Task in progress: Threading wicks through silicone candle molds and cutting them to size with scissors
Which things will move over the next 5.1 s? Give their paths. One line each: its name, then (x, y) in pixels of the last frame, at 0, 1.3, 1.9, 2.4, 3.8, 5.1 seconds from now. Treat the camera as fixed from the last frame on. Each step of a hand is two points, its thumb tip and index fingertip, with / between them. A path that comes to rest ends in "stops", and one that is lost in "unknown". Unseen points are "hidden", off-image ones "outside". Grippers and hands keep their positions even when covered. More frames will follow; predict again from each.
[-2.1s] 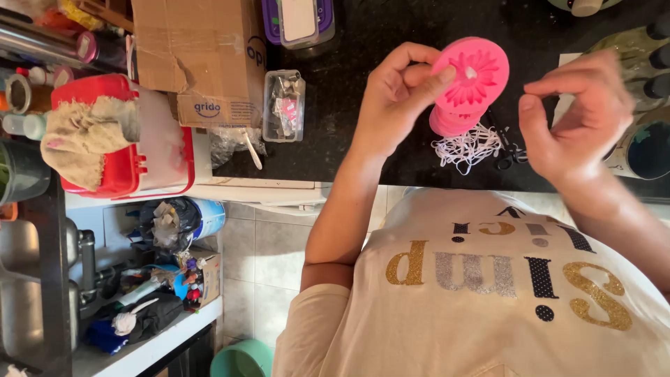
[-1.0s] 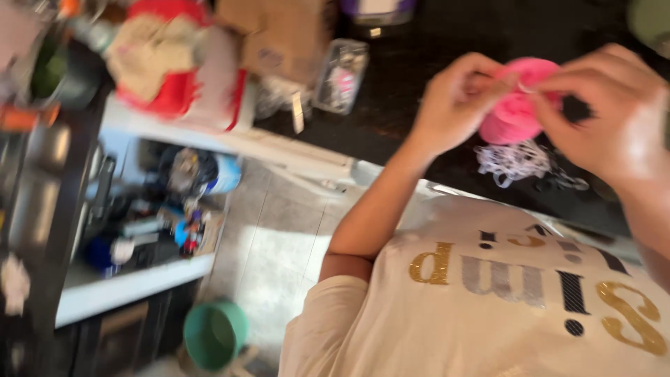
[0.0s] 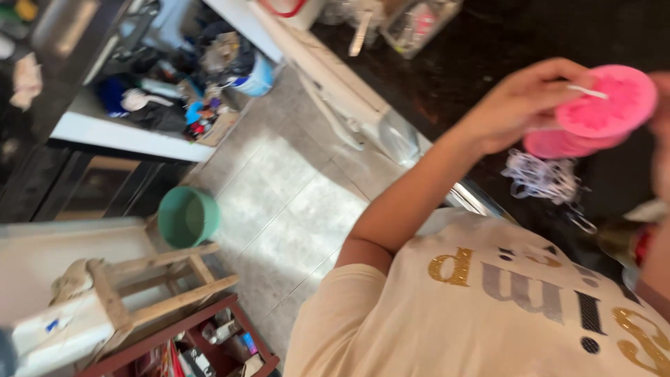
pink silicone flower mold: (607, 101) (624, 126) (642, 118) (628, 126) outside (664, 115)
white wick string: (542, 176) (558, 176) (573, 175) (574, 175) (593, 172) (567, 183)
left hand: (580, 92)/(588, 82) (613, 101)/(611, 103) (634, 124)/(628, 105) (637, 126)/(643, 111) (664, 114)/(659, 113) (665, 175)/outside
right hand: (629, 125)/(634, 103) (613, 129)/(627, 112) (598, 120)/(646, 124) (653, 106)/(665, 154) (613, 157)/outside (648, 113)/(669, 111)

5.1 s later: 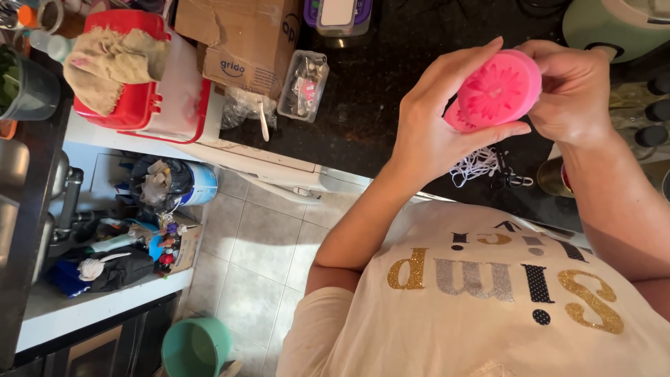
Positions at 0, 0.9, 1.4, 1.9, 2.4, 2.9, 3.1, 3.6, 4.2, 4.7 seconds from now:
pink silicone flower mold: (499, 89) (428, 96) (403, 113) (403, 110) (415, 100) (421, 97) (421, 96) (425, 97) (381, 60) (352, 94)
black wick trimmer scissors: (504, 174) (504, 174) (511, 173) (502, 165) (489, 153) (488, 139) (488, 139) (544, 128) (561, 75) (541, 105)
white wick string: (474, 164) (472, 149) (472, 149) (466, 153) (460, 159) (462, 156) (463, 156) (468, 160) stops
left hand: (525, 133)/(492, 45) (456, 118)/(430, 102) (421, 115)/(416, 106) (418, 116)/(423, 103) (422, 87)/(435, 96) (430, 78)/(460, 90) (431, 78)/(458, 91) (449, 97)/(441, 85) (404, 80)/(372, 36) (391, 89)/(380, 71)
right hand: (494, 87)/(504, 79) (521, 167)/(520, 159) (501, 179)/(514, 180) (595, 187)/(574, 204) (542, 199)/(515, 172) (537, 185)/(518, 160) (534, 185)/(518, 164) (586, 194)/(547, 163) (539, 119)/(549, 93) (539, 155)/(551, 151)

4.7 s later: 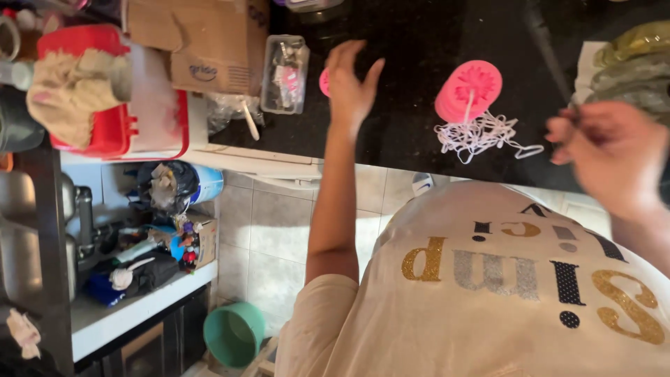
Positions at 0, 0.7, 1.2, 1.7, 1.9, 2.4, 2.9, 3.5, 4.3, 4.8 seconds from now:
pink silicone flower mold: (475, 84) (480, 89) (475, 91) (470, 89) (474, 95) (484, 90) (493, 87) (492, 87) (467, 76) (464, 88)
black wick trimmer scissors: (555, 68) (506, 115) (507, 113) (477, 53) (477, 53) hidden hidden hidden hidden hidden
left hand: (379, 64)/(364, 46) (469, 85)/(465, 80) (465, 86)/(453, 83) (458, 78)/(454, 78) (466, 84)/(460, 82) (464, 86)/(455, 82) (471, 88)/(460, 82) (469, 94)/(460, 81) (438, 74)/(446, 61) (456, 113)/(446, 94)
right hand: (555, 121)/(568, 114) (507, 120)/(518, 114) (510, 125)/(516, 114) (470, 111)/(471, 85) (462, 108)/(470, 92) (456, 104)/(473, 98) (455, 108)/(466, 78) (452, 107)/(463, 85) (468, 91)/(473, 68) (479, 67)/(485, 69)

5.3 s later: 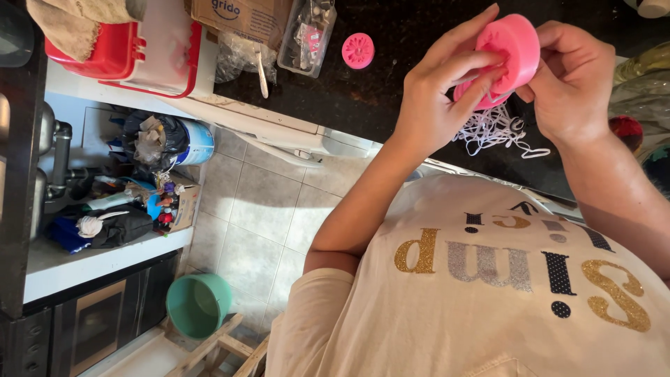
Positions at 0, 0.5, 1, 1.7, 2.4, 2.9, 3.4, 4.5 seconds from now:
pink silicone flower mold: (509, 54) (506, 57) (509, 66) (494, 81) (494, 79) (431, 63) (426, 73) (423, 84)
left hand: (496, 71)/(503, 55) (483, 63)/(494, 59) (526, 109)/(499, 17) (519, 110)/(504, 60) (515, 104)/(505, 57) (469, 83)/(446, 54) (450, 81)/(435, 65) (438, 80)/(436, 77)
right hand: (511, 50)/(517, 55) (504, 52)/(512, 58) (509, 66)/(519, 48) (497, 90)/(498, 73) (496, 78)/(498, 76) (548, 84)/(546, 78) (521, 119)/(528, 107) (538, 168)/(504, 167)

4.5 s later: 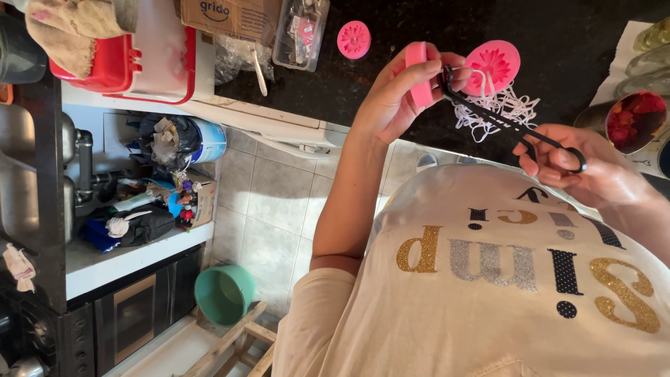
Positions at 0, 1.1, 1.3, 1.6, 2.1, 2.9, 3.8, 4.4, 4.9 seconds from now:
pink silicone flower mold: (419, 75) (421, 74) (421, 74) (419, 73) outside (385, 9) stops
pink silicone flower mold: (494, 65) (494, 65) (494, 65) (494, 65) (494, 65) (494, 65) (497, 78) (491, 82) (494, 88)
black wick trimmer scissors: (505, 119) (500, 117) (499, 117) (503, 124) (619, 78) (526, 58) (514, 23) hidden hidden
white wick string: (494, 112) (493, 112) (493, 112) (492, 112) (498, 109) (498, 109) (498, 109) (490, 122) (491, 129)
left hand: (438, 67)/(437, 63) (442, 65)/(439, 64) (441, 65)/(438, 65) (440, 65)/(437, 65) (398, 11)/outside (487, 44)/(477, 35) (482, 77)/(497, 60) (484, 79)/(482, 61) (483, 83)/(482, 61)
right hand: (556, 154)/(518, 153) (545, 156)/(527, 139) (541, 159)/(522, 151) (543, 168)/(525, 157) (613, 109)/(623, 91) (541, 81)/(548, 65) (531, 68)/(509, 47) (490, 78)/(499, 70) (495, 79)/(507, 86)

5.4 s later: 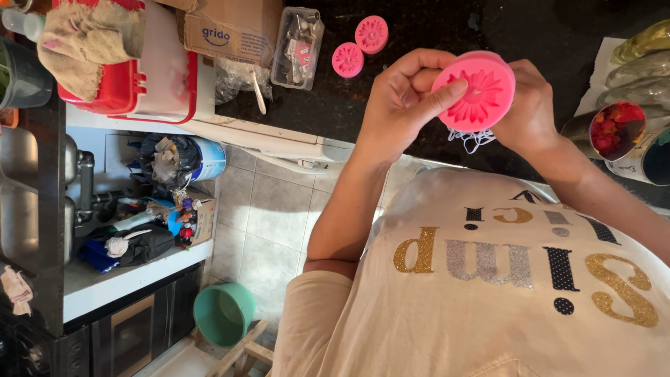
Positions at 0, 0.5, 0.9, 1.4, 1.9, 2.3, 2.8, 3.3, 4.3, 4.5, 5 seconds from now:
pink silicone flower mold: (473, 93) (473, 72) (475, 68) (472, 73) (476, 66) (478, 55) (477, 49) (464, 63) (401, 97) (406, 83) (418, 83)
black wick trimmer scissors: hidden hidden hidden hidden hidden hidden hidden hidden (565, 59) (616, 133) (499, 129)
white wick string: (472, 137) (473, 131) (473, 131) (473, 131) (473, 131) (473, 131) (471, 133) (470, 131) (476, 120) stops
left hand: (460, 87)/(460, 68) (459, 72)/(451, 44) (467, 84)/(462, 74) (460, 88)/(455, 74) (468, 71)/(469, 73) (488, 105)/(451, 26) (487, 94)/(468, 50) (486, 105)/(438, 28) (414, 97)/(416, 85) (416, 75)/(418, 77) (429, 76)/(436, 78)
right hand: (473, 94)/(487, 95) (489, 85)/(492, 67) (468, 98)/(489, 75) (468, 98)/(489, 81) (470, 95)/(488, 76) (479, 74)/(498, 48) (485, 64)/(492, 41) (480, 79)/(480, 50) (556, 63)/(575, 54) (598, 138)/(587, 109) (546, 160)/(513, 158)

